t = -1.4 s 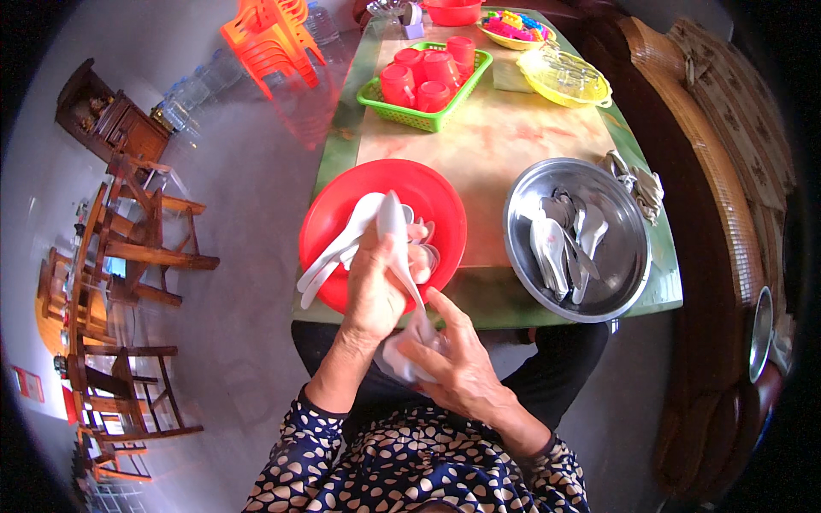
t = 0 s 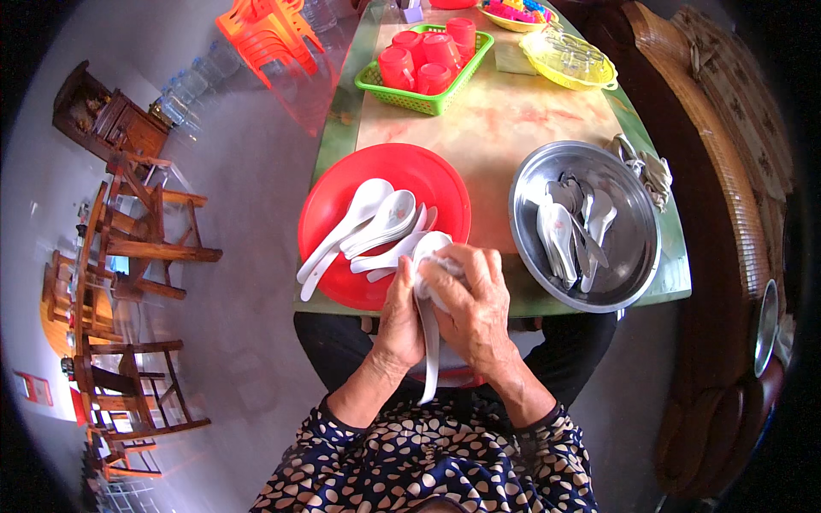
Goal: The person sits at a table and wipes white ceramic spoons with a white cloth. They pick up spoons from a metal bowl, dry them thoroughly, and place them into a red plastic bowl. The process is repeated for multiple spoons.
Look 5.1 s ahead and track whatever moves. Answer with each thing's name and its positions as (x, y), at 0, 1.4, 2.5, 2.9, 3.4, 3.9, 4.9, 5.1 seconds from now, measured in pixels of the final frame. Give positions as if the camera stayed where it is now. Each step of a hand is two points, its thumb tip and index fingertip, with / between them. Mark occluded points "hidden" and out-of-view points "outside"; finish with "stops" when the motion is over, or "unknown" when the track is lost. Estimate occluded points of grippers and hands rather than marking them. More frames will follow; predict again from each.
large white ladle spoon: (428, 314) (405, 284) (363, 273) (367, 273) (371, 278) (370, 283) (404, 293) (413, 324)
white cloth: (439, 278) (423, 337) (427, 353) (421, 341) (414, 329) (445, 352) (416, 321) (418, 307)
left hand: (394, 257)/(440, 244) (355, 230)/(411, 220) (291, 227)/(336, 201) (295, 230)/(345, 204) (310, 237)/(353, 212) (306, 235)/(350, 209) (429, 286)/(417, 274) (429, 296)/(431, 282)
right hand: (439, 295)/(428, 268) (429, 352)/(412, 330) (424, 369)/(413, 349) (419, 353)/(407, 333) (411, 346)/(399, 325) (443, 372)/(430, 345) (412, 339)/(408, 303) (412, 325)/(410, 286)

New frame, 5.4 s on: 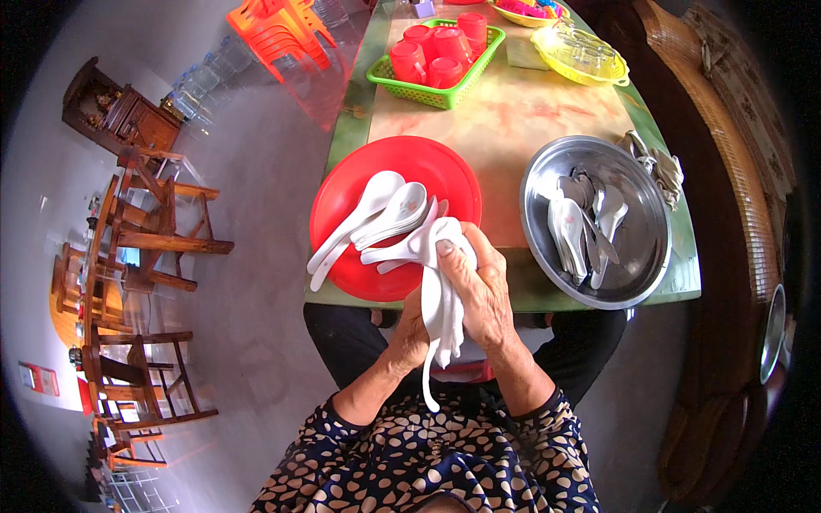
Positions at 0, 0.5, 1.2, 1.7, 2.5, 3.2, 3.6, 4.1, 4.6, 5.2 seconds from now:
large white ladle spoon: (430, 321) (427, 307) (415, 294) (393, 276) (427, 296) (396, 275) (402, 259) (418, 304) (437, 313) (434, 309)
white cloth: (444, 282) (447, 300) (438, 335) (496, 310) (435, 290) (425, 335) (461, 335) (548, 277) (499, 261) (483, 275)
left hand: (449, 307)/(450, 267) (442, 275)/(428, 232) (382, 234)/(415, 237) (383, 256)/(404, 272) (395, 279)/(429, 251) (354, 249)/(390, 226) (421, 312)/(444, 271) (439, 312)/(429, 291) (447, 322)/(439, 303) (442, 312)/(439, 306)
right hand: (442, 247)/(437, 238) (445, 296)/(446, 261) (423, 354)/(431, 316) (481, 320)/(488, 288) (435, 308)/(432, 269) (426, 355)/(421, 319) (463, 347)/(464, 318) (518, 291)/(538, 260) (486, 264)/(501, 242) (478, 268)/(460, 253)

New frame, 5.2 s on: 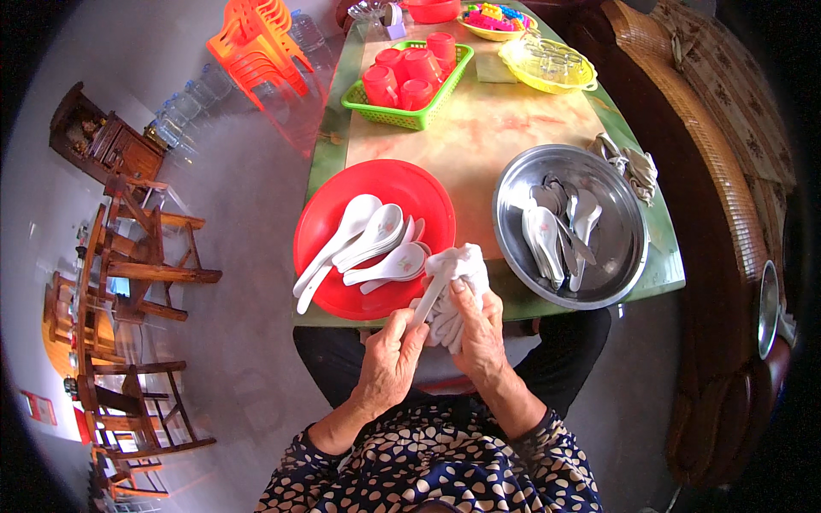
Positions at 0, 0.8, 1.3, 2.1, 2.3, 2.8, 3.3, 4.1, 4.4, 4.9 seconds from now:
large white ladle spoon: (416, 323) (418, 339) (377, 318) (399, 306) (388, 301) (327, 245) (333, 249) (336, 239) stops
white cloth: (458, 287) (456, 278) (470, 274) (471, 261) stops
left hand: (423, 326)/(420, 321) (411, 320)/(436, 340) (358, 291)/(379, 297) (335, 300)/(334, 292) (297, 313)/(299, 302) (294, 287)/(293, 295) (309, 275)/(300, 285) (379, 299)/(374, 279) (501, 318)/(506, 301) (527, 307)/(532, 290)
right hand: (454, 281)/(437, 269) (457, 274)/(446, 267) (466, 298)/(484, 266) (480, 298)/(469, 291) (464, 270)/(454, 265) (427, 238)/(431, 215) (438, 269)/(435, 252) (578, 272)/(590, 256) (580, 264)/(593, 267) (593, 271)/(596, 280)

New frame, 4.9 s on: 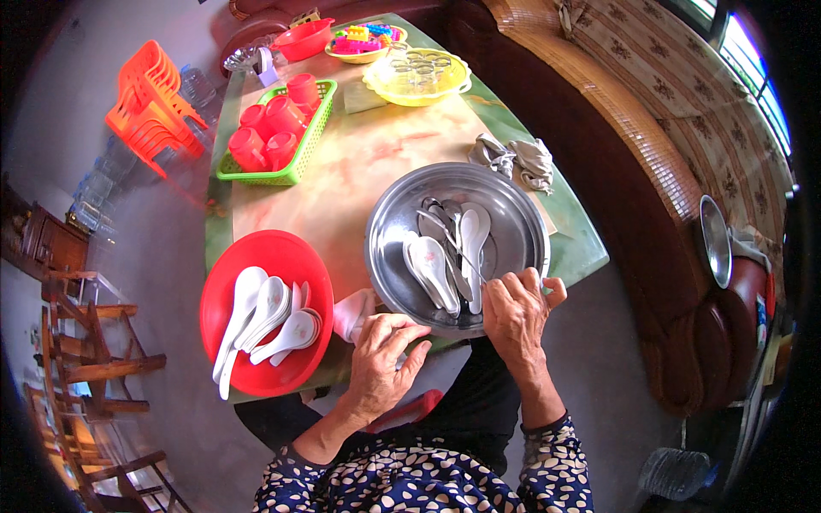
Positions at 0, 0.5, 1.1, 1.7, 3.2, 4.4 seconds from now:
white cloth: (357, 315) (357, 315) (353, 326) (331, 344) (314, 363) (340, 329)
long metal spoon: (463, 256) (358, 325) (304, 352) (338, 364) (325, 355) (346, 361)
left hand: (426, 345)/(425, 329) (371, 340)/(393, 329) (308, 378)/(312, 348) (341, 390)/(340, 364) (330, 387)/(329, 361) (344, 391)/(348, 366)
right hand: (491, 288)/(496, 297) (395, 380)/(392, 387) (372, 347)/(367, 317) (345, 353)/(339, 330) (327, 371)/(312, 349) (332, 321)/(330, 299)

